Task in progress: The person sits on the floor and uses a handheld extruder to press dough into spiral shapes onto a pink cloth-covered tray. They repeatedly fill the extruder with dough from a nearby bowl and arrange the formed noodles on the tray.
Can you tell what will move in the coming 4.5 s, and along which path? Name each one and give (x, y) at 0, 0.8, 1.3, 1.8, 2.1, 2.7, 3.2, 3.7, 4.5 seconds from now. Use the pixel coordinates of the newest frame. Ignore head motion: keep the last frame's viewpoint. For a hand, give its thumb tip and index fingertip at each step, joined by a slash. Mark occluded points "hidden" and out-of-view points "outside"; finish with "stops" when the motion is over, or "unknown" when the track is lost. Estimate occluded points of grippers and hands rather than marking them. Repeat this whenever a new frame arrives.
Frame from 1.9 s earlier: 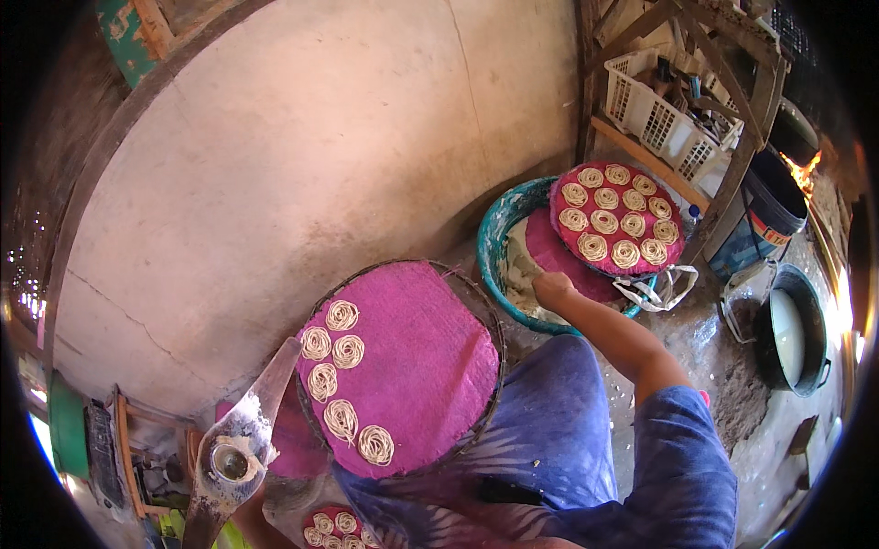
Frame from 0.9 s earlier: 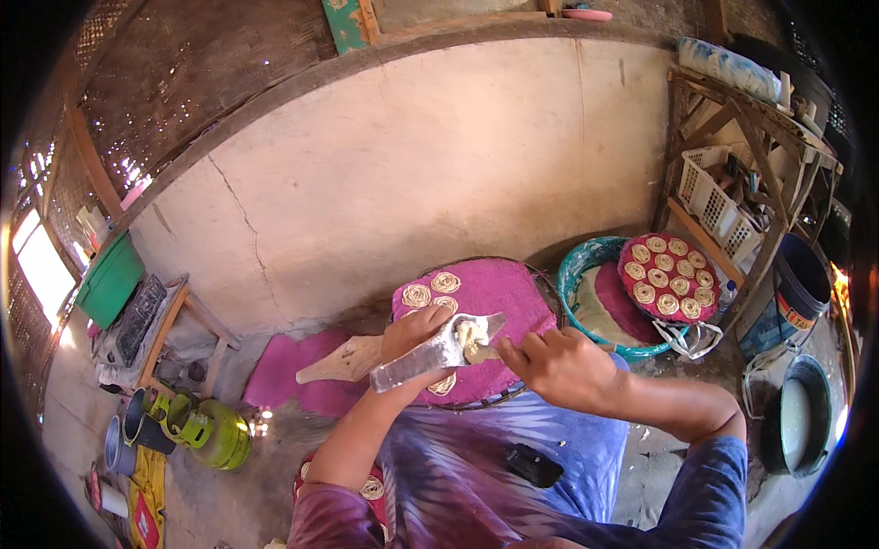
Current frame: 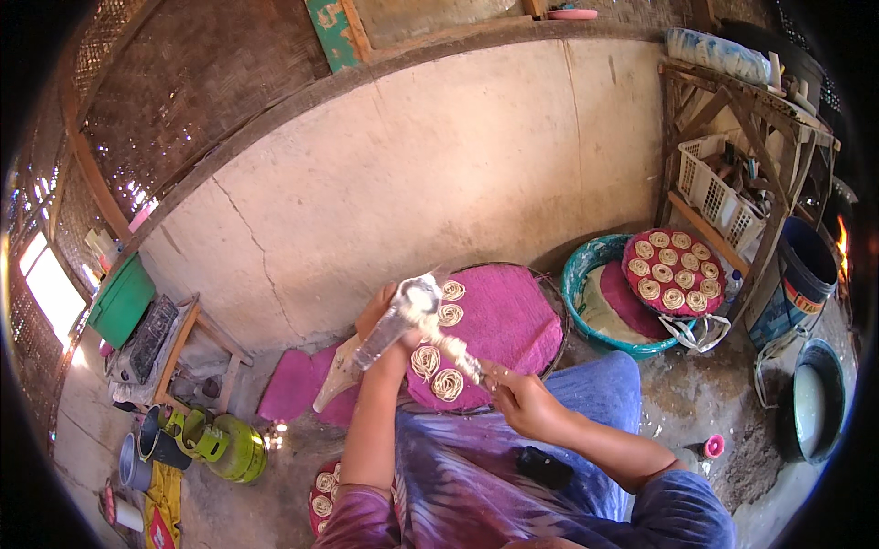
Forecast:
metal extruder with brass barrel and flat handles: (415, 302) (311, 374) (241, 422) (439, 373) (478, 405) (511, 428) (492, 344) (477, 346) (500, 337)
wooden T-shaped plunger: (346, 368) (335, 438) (376, 446) (538, 450) (594, 373) (539, 398) (511, 306) (484, 315) (515, 312)
dough-covered stick spatula: (457, 353) (644, 331) stops
left hand: (421, 309)/(407, 294) (253, 448)/(203, 430) (254, 432)/(252, 407) (447, 369)/(447, 362) (482, 413)/(480, 385) (535, 448)/(546, 412) (399, 278)/(432, 258) (382, 302)/(401, 285) (421, 291)/(453, 284)
right hand: (499, 393)/(483, 369) (677, 359)/(645, 371) (690, 359)/(653, 353) (562, 407)/(499, 447) (609, 372)/(576, 369) (551, 413)/(547, 385) (546, 302)/(540, 365) (504, 307)/(529, 357) (546, 314)/(556, 354)

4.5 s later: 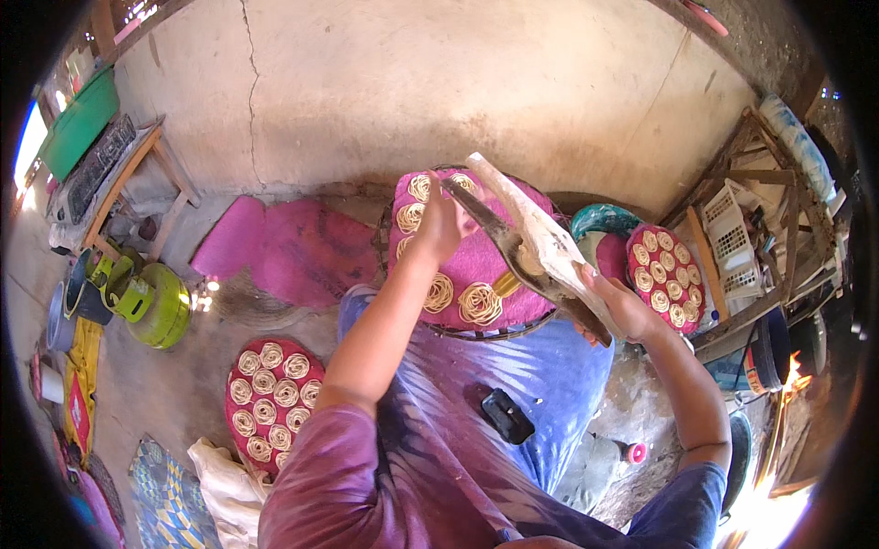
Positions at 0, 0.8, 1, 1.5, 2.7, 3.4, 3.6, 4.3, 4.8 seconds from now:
metal extruder with brass barrel and flat handles: (522, 264) (553, 246) (543, 239) (472, 213) (487, 206) (524, 197) (509, 216) (518, 231) (523, 239)
wooden T-shaped plunger: (549, 244) (583, 237) (581, 224) (487, 191) (507, 189) (549, 191) (537, 200) (529, 212) (535, 219)
left hand: (447, 174)/(476, 182) (476, 313)/(470, 279) (440, 166)/(458, 163) (392, 132)/(426, 132) (463, 176)/(468, 199) (459, 226)/(446, 192) (392, 96)/(456, 101) (416, 146)/(447, 152) (437, 148)/(470, 155)
right hand: (588, 264)/(569, 307) (614, 266)/(582, 292) (615, 261)/(579, 288) (519, 189)/(510, 239) (544, 204)/(537, 246) (578, 213)/(559, 243) (585, 220)/(563, 258) (561, 213)/(568, 265) (571, 229)/(570, 272)

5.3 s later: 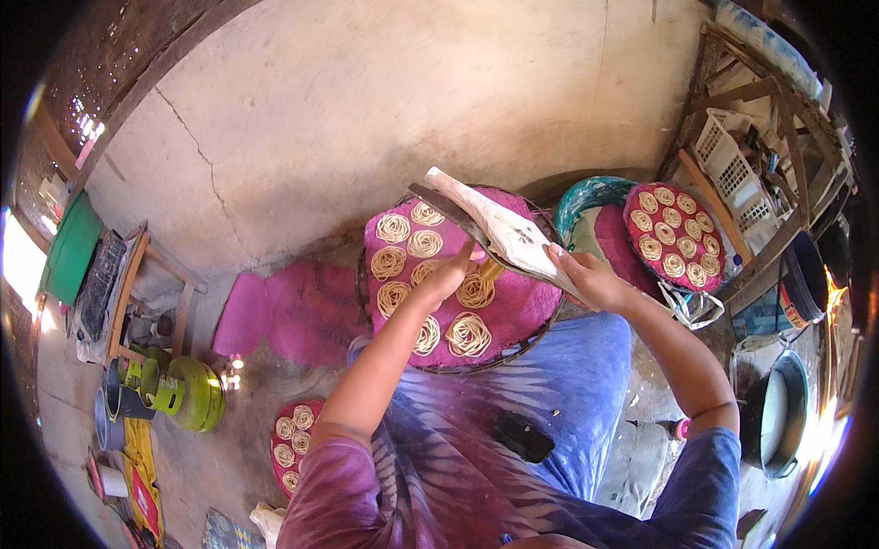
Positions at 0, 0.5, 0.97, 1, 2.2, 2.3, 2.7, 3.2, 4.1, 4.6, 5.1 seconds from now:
metal extruder with brass barrel and flat handles: (497, 255) (534, 240) (521, 284) (522, 285) (526, 297) (529, 298) (529, 297) (499, 338) (400, 454) (421, 420) (460, 391)
wooden T-shaped plunger: (514, 233) (557, 226) (532, 259) (533, 262) (539, 275) (542, 273) (531, 269) (454, 349) (441, 466) (439, 394) (499, 394)
large round woven tray with pink cloth: (461, 279) (461, 279) (461, 279) (461, 279) (461, 279) (461, 279) (461, 279) (464, 274) (469, 267) (483, 264) (483, 264)
left hand: (472, 236)/(483, 256) (482, 278)/(470, 237) (394, 197)/(427, 207) (399, 203)/(429, 213) (413, 209)/(427, 231) (411, 213)/(424, 234) (410, 230)/(422, 249) (242, 240)/(281, 296) (330, 397)/(376, 450) (449, 428)/(445, 383) (571, 388)/(575, 341)
right hand: (553, 247)/(555, 284) (593, 245)/(589, 287) (567, 255)/(582, 311) (563, 256)/(582, 310) (613, 250)/(550, 297) (604, 260)/(540, 292) (579, 279)/(529, 314) (546, 325)/(526, 296) (493, 350)/(487, 347) (483, 413)/(490, 377) (526, 373)/(490, 325)

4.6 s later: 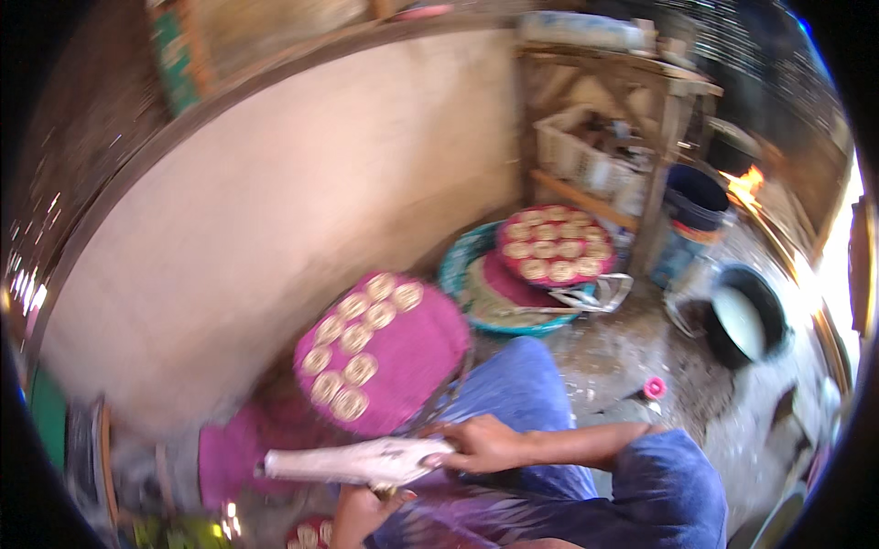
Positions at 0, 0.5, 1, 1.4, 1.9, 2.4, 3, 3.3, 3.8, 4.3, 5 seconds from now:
metal extruder with brass barrel and flat handles: (378, 483) (399, 451) (392, 426) (319, 360) (178, 444) (231, 452) (216, 458) (224, 442) (347, 371) (290, 380) (297, 377)
wooden T-shaped plunger: (385, 460) (433, 442) (453, 431) (484, 290) (255, 440) (307, 462) (298, 472) (270, 451) (266, 423) (287, 460) (254, 451)
dough-covered stick spatula: (540, 310) (540, 310) (540, 310) (536, 310) (531, 309) (502, 290) (493, 314) (505, 280) (397, 326) (350, 340) (365, 405)
left hand: (399, 480)/(386, 450) (491, 413)/(477, 377) (435, 445)/(423, 413) (335, 367)/(333, 323) (187, 441)/(190, 429) (238, 447)/(245, 448) (231, 451)/(231, 453) (246, 424)/(221, 414) (371, 375)/(346, 353) (309, 380)/(291, 366) (304, 375)/(287, 369)
right hand: (427, 462)/(425, 434) (422, 413)/(387, 391) (412, 414)/(400, 393) (596, 219)/(600, 214) (549, 306)/(551, 302) (516, 293)/(519, 294) (511, 321)/(505, 321) (541, 277)/(538, 275) (464, 302)/(434, 292) (445, 357)/(411, 335) (434, 418)/(419, 422)

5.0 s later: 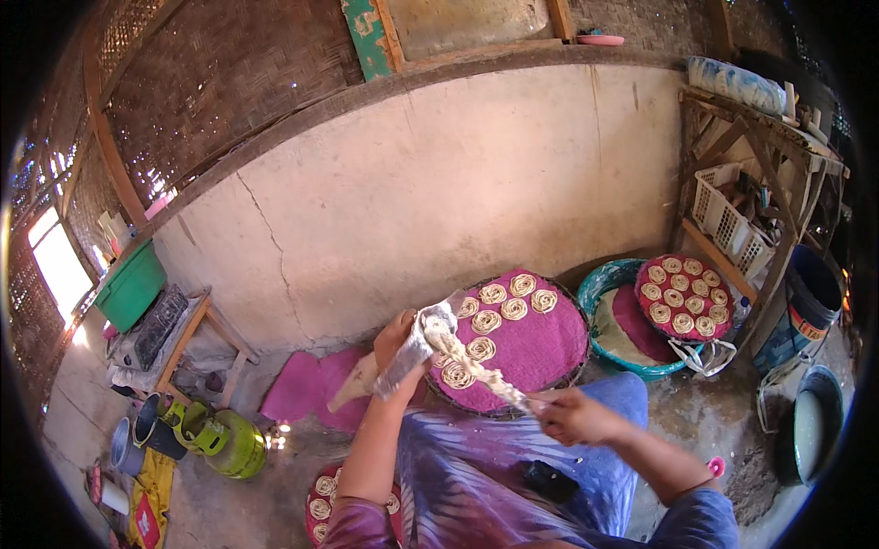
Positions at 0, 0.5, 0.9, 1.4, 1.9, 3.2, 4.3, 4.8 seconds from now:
metal extruder with brass barrel and flat handles: (429, 332) (454, 351) (431, 326) (414, 332) (280, 412) (321, 378) (511, 438) (494, 416)
wooden T-shaped plunger: (357, 380) (358, 374) (363, 398) (351, 407) (353, 444) (417, 427) (523, 401) (535, 365)
dough-covered stick spatula: (483, 373) (502, 369) (467, 359) (490, 353) (651, 354) stops
left hand: (436, 333)/(423, 323) (454, 348)/(446, 333) (445, 333)/(430, 318) (421, 336)/(410, 321) (311, 412)/(295, 398) (350, 393)/(340, 368) (533, 452)/(541, 426) (393, 299)/(460, 272)
right hand: (534, 406)/(519, 407) (561, 386)/(539, 357) (521, 400)/(505, 374) (549, 396)/(538, 384) (658, 372)/(649, 379) (585, 407)/(544, 393) (540, 444)/(545, 374) (610, 391)/(547, 460)

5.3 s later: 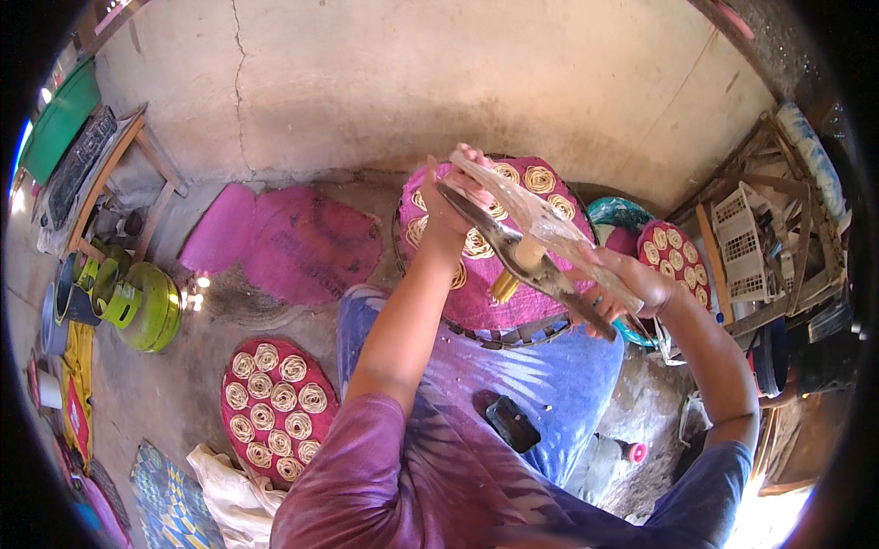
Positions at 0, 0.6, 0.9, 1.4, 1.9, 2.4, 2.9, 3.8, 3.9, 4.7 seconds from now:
metal extruder with brass barrel and flat handles: (522, 269) (511, 256) (541, 263) (539, 265) (590, 272) hidden hidden hidden hidden hidden
wooden T-shaped plunger: (547, 226) (537, 218) (562, 229) (571, 242) (631, 268) hidden hidden hidden hidden hidden
left hand: (428, 149)/(460, 148) (407, 125)/(439, 126) (435, 134)/(470, 136) (510, 236)/(506, 249) (486, 288)/(479, 257) (457, 267)/(462, 263) (459, 271)/(474, 266) (462, 279)/(476, 279) (462, 281)/(476, 282) (458, 286)/(470, 283)
right hand: (587, 246)/(564, 288) (588, 253)/(566, 295) (611, 263)/(587, 293) (611, 287)/(581, 308) (650, 329)/(607, 319) unknown

